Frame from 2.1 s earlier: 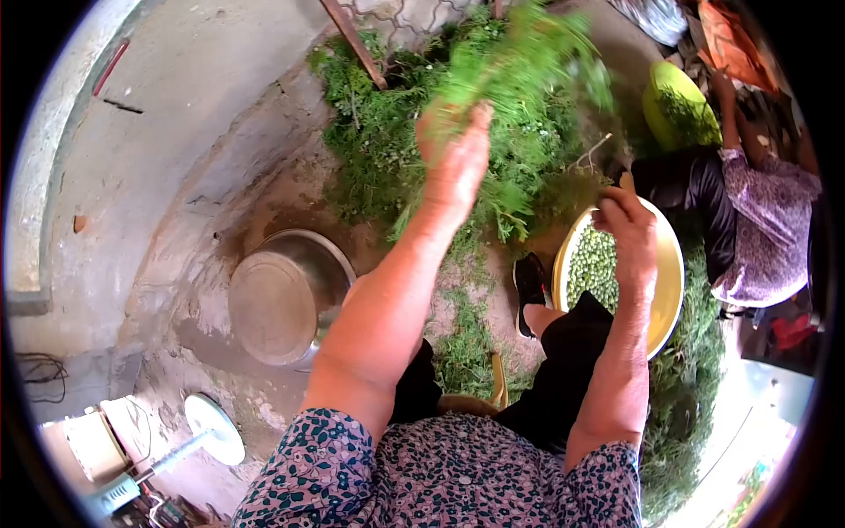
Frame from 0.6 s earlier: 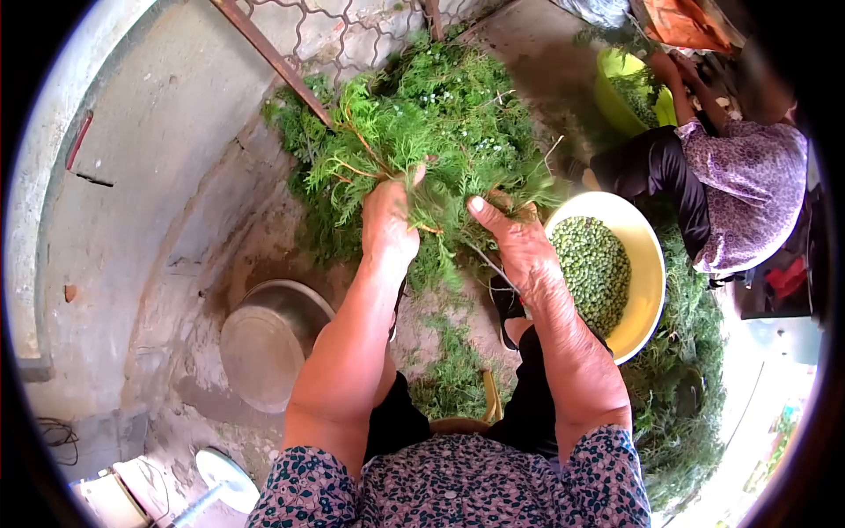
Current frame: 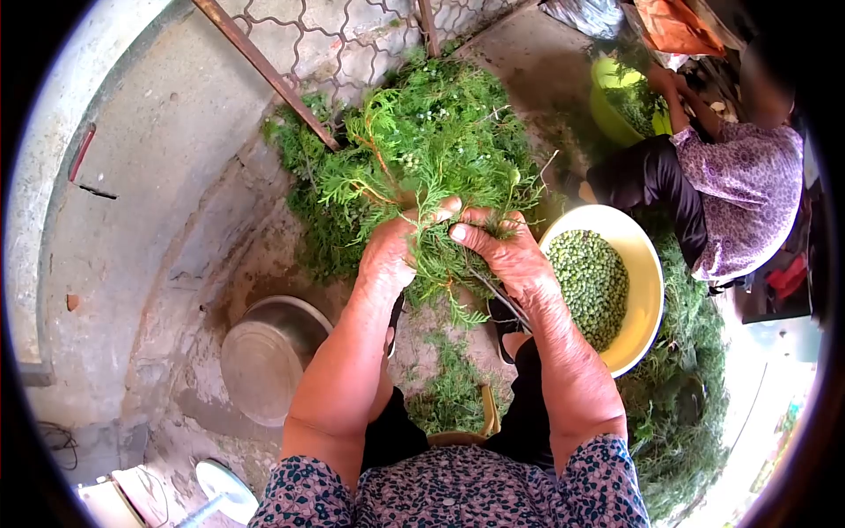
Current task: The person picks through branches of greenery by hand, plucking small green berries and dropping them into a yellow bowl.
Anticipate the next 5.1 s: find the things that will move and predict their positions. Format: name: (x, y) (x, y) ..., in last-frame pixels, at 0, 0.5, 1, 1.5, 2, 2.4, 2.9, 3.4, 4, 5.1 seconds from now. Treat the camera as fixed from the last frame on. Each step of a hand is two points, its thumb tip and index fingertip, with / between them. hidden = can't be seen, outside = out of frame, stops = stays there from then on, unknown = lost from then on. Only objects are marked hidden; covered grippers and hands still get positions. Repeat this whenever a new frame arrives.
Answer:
green cypress branch with berries: (416, 205) (411, 194) (414, 198) (422, 200) (432, 204) (433, 203) (427, 201) (419, 205) (426, 205) (416, 217)
left hand: (440, 207)/(448, 201) (446, 214)/(463, 207) (463, 211)/(464, 204) (456, 204)/(463, 208) (471, 212)/(478, 216) (470, 213)/(475, 210) (473, 210)/(479, 214) (464, 214)/(471, 211) (458, 206)/(468, 207) (447, 200)/(453, 205)
right hand: (451, 231)/(454, 222) (430, 239)/(468, 245) (426, 239)/(445, 239) (510, 196)/(508, 186) (510, 198)/(506, 202) (504, 189)/(495, 185) (503, 195)/(498, 188) (549, 173)/(537, 171) (543, 190)/(519, 183) (522, 216)/(508, 216)

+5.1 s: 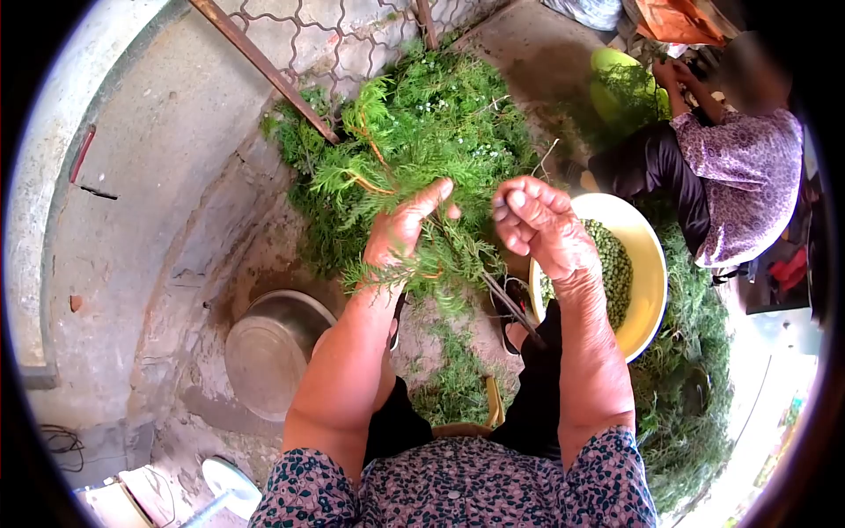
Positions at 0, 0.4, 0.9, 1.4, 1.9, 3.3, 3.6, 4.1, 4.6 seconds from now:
green cypress branch with berries: (412, 201) (356, 264) (328, 380) (459, 343) (533, 314) (428, 361) (445, 360) (419, 377) (421, 378)
left hand: (442, 182)/(449, 188) (340, 214)/(364, 238) (317, 366)/(349, 358) (500, 422)/(505, 383) (533, 425)/(514, 379) (404, 369)/(411, 343) (427, 386)/(437, 363) (410, 393)/(421, 388) (406, 393)/(418, 393)
right hand: (516, 195)/(503, 195) (657, 242)/(657, 229) (630, 348)/(639, 315) (471, 412)/(467, 401) (491, 387)/(494, 361) (556, 365)/(568, 346) (511, 378)/(503, 362) (444, 385)/(431, 367) (523, 375)/(511, 370)

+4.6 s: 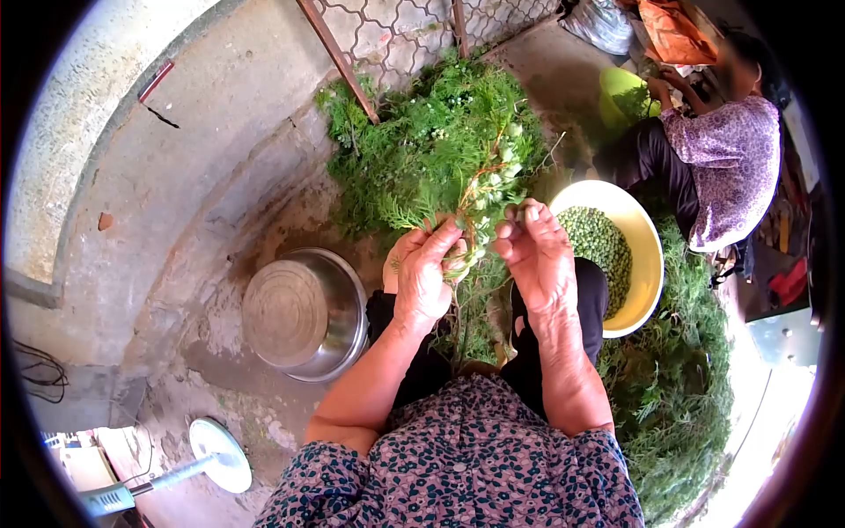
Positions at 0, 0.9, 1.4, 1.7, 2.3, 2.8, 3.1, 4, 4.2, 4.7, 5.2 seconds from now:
green cypress branch with berries: (462, 209) (462, 208) (478, 214) (485, 218) (466, 202) (450, 194) (467, 206) (461, 210) (468, 214) (472, 218) (480, 218)
left hand: (450, 222)/(458, 225) (455, 217)/(464, 218) (459, 227)/(469, 226) (470, 229)/(476, 232) (471, 222)/(460, 185) (462, 220)/(462, 195) (478, 224)/(473, 202) (469, 227)/(475, 205) (478, 223)/(477, 211) (479, 212)/(482, 210) (491, 220)/(492, 219)
right hand: (535, 207)/(526, 204) (494, 263)/(494, 256) (499, 220)/(491, 223) (515, 214)/(512, 230) (550, 227)/(544, 218) (623, 220)/(627, 203) (497, 230)/(494, 198) (504, 230)/(505, 201) (489, 236)/(497, 200) (528, 199)/(517, 192) (525, 204)/(519, 195)

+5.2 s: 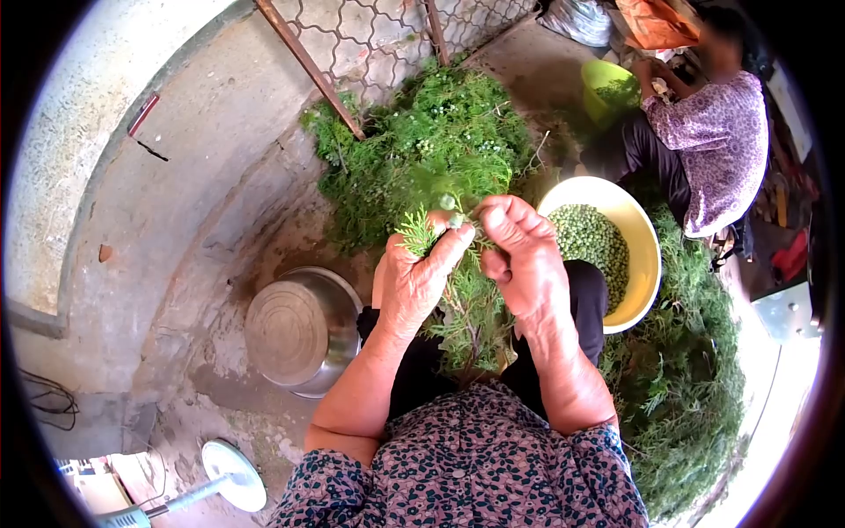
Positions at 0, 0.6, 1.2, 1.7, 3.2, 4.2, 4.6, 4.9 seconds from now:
green cypress branch with berries: (452, 231) (458, 221) (446, 236) (468, 238) (475, 210) (457, 224) stops
left hand: (462, 231)/(464, 231) (469, 220)/(469, 219) (403, 213)/(410, 219) (426, 207)/(428, 230) (469, 198)/(467, 200) (469, 223)/(465, 218) (449, 223)/(455, 227) (461, 232)/(461, 234)
right hand: (494, 213)/(488, 204) (473, 211)/(479, 204) (632, 221)/(639, 202) (505, 206)/(508, 184) (521, 213)/(534, 186) (466, 222)/(485, 189) (504, 194)/(489, 188) (472, 222)/(473, 188)

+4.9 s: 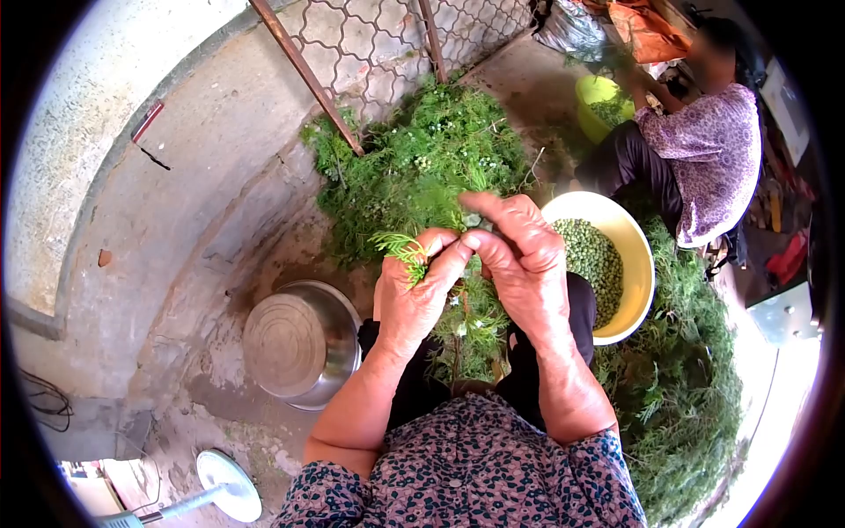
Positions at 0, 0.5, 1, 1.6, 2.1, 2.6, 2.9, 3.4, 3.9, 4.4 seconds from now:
left hand: (461, 247)/(460, 249) (455, 243)/(461, 246) (469, 255)/(469, 252) (465, 254)/(461, 234) (467, 255)/(466, 242) (432, 230)/(440, 224) (444, 238)/(453, 232) (446, 244)/(449, 244) (457, 251)/(459, 254) (444, 237)/(448, 239)
right hand: (472, 238)/(473, 207) (535, 210)/(534, 197) (518, 215)/(514, 204) (510, 230)/(503, 219) (496, 227)/(480, 214) (555, 203)/(544, 208) (499, 231)/(492, 233) (559, 200)/(553, 200) (515, 216)/(521, 211) (642, 234)/(646, 223)

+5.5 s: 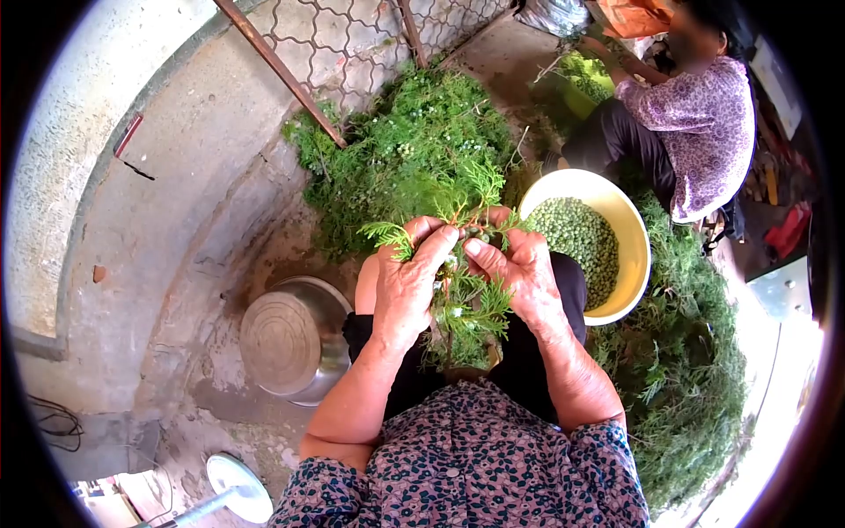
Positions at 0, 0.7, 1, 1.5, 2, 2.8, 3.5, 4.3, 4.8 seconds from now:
green cypress branch with berries: (452, 238) (434, 133) (431, 125) (443, 132) (437, 118) (425, 119) (430, 131) (433, 124) (433, 122)
left hand: (450, 229)/(452, 234) (421, 118)/(426, 124) (423, 109)/(426, 116) (440, 122)/(436, 126) (431, 105)/(436, 113) (428, 115)/(428, 116) (436, 126)/(435, 126) (443, 119)/(440, 125) (441, 119)/(438, 121)
right hand: (466, 249)/(472, 228) (503, 131)/(502, 127) (449, 120)/(446, 119) (442, 127)/(441, 129) (465, 107)/(460, 111) (453, 115)/(455, 112) (446, 128)/(446, 123) (456, 115)/(455, 115) (469, 103)/(464, 104)

